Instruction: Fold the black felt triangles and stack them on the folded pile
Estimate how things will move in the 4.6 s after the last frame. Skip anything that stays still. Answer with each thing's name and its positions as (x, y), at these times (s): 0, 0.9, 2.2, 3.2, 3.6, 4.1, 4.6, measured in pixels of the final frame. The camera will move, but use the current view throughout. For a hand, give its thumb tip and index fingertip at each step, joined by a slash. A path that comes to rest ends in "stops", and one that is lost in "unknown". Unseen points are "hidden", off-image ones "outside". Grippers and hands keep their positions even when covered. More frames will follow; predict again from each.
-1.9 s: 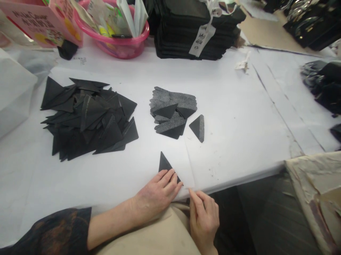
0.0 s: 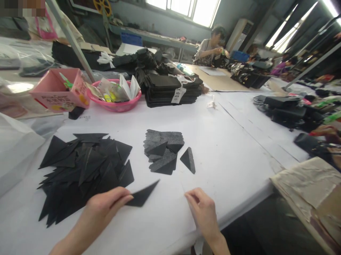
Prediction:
black felt triangle with grey edge: (188, 160) (171, 223) (169, 220) (169, 221) stops
left hand: (130, 200)/(128, 200) (162, 218)/(162, 222) (160, 208)/(164, 204) (161, 207)/(163, 205) (161, 207)/(164, 203) (163, 210)/(167, 205) (161, 214)/(167, 204)
right hand: (187, 192)/(188, 199) (178, 225)/(168, 209) (176, 217)/(169, 207) (175, 217)/(167, 206) (174, 217)/(167, 206) (175, 216)/(167, 206) (180, 222)/(173, 211)

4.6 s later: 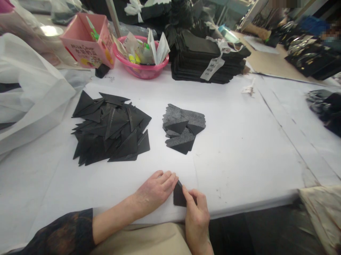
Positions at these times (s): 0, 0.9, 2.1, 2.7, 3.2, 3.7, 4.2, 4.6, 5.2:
right hand: (188, 198)/(183, 187) (188, 198)/(184, 185) (184, 192)/(181, 184) (186, 192)/(182, 183) (185, 192)/(182, 183) (193, 189)/(190, 182) (182, 179)/(180, 183) (181, 182)/(181, 179) (181, 185)/(178, 180)

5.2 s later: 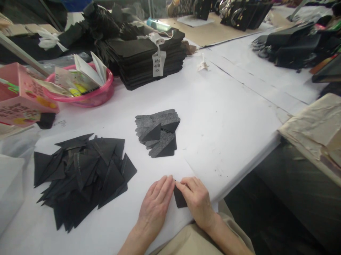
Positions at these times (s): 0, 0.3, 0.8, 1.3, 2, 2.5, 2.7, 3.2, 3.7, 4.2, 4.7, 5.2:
black felt triangle with grey edge: (180, 197) (181, 197) (182, 196) (176, 193) (177, 192) (178, 192) (180, 191) (179, 192) (178, 190) (178, 189) (173, 182) (173, 183)
left hand: (167, 194)/(174, 183) (168, 196)/(174, 182) (169, 195)/(175, 183) (167, 190)/(173, 179) (167, 192)/(175, 181) (172, 191)/(178, 182) (173, 192)/(178, 182) (174, 192)/(179, 183) (177, 194)/(182, 186) (179, 197)/(184, 188) (183, 197)/(187, 189) (185, 201)/(189, 191)
right hand: (180, 187)/(175, 184) (184, 190)/(178, 186) (185, 191)/(180, 187) (178, 184)/(173, 181) (187, 192)/(180, 187) (187, 192)/(180, 187) (190, 193)/(185, 188) (193, 196)/(184, 190) (195, 196)/(188, 194) (197, 198)/(191, 194) (198, 198)/(191, 195) (200, 200)/(195, 197)

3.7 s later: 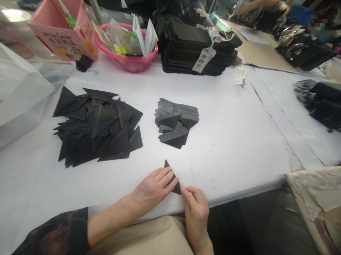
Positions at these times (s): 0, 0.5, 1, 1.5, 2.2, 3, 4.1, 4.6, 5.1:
black felt triangle with grey edge: (173, 181) (173, 180) (170, 172) (170, 173) (169, 172) (169, 172) (169, 174) (170, 174) (173, 181)
left hand: (171, 184)/(178, 179) (172, 187)/(178, 181) (176, 188)/(181, 184) (176, 193)/(182, 186) (178, 197)/(184, 189) (177, 198)/(184, 191) (176, 200)/(184, 192) (176, 198)/(182, 192) (167, 183)/(173, 175)
right hand: (185, 194)/(180, 188) (186, 195)/(183, 190) (187, 197)/(182, 190) (188, 199)/(185, 195) (188, 199)/(184, 196) (188, 200)/(185, 196) (189, 205)/(185, 198) (187, 201)/(185, 193) (189, 206)/(184, 195)

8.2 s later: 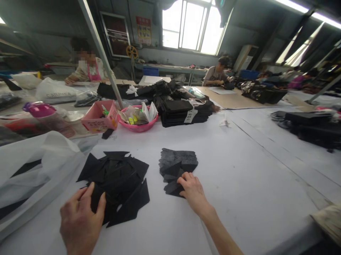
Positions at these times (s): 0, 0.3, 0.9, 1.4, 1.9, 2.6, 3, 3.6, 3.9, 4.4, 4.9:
black felt triangle with grey edge: (99, 196) (101, 203) stops
black felt triangle with grey edge: (177, 188) (178, 191) (186, 241) (186, 248) (183, 252) outside outside (183, 254) (179, 249) stops
left hand: (105, 191)/(94, 181) (166, 201)/(168, 189) (169, 208)/(171, 209) (176, 229)/(175, 236) (177, 235)/(181, 228) (176, 235)/(179, 234) (175, 235)/(178, 234) (175, 235)/(178, 233) (173, 234)/(178, 228) (171, 237)/(177, 227) (170, 239)/(178, 229)
right hand: (182, 192)/(179, 184) (182, 189)/(180, 188) (190, 235)/(187, 234) (187, 242)/(187, 235) (189, 247)/(182, 235) (190, 248)/(181, 234) (190, 247)/(181, 233) (190, 244)/(180, 233) (185, 237)/(178, 227) (191, 251)/(183, 236) (191, 253)/(184, 234)

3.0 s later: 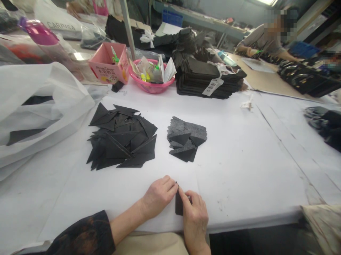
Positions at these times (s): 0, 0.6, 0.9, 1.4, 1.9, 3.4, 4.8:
right hand: (185, 199)/(179, 188) (186, 197)/(179, 188) (183, 192)/(178, 183) (186, 202)/(182, 190) (186, 202)/(184, 190) (181, 184)/(178, 188) (181, 190)/(177, 185)

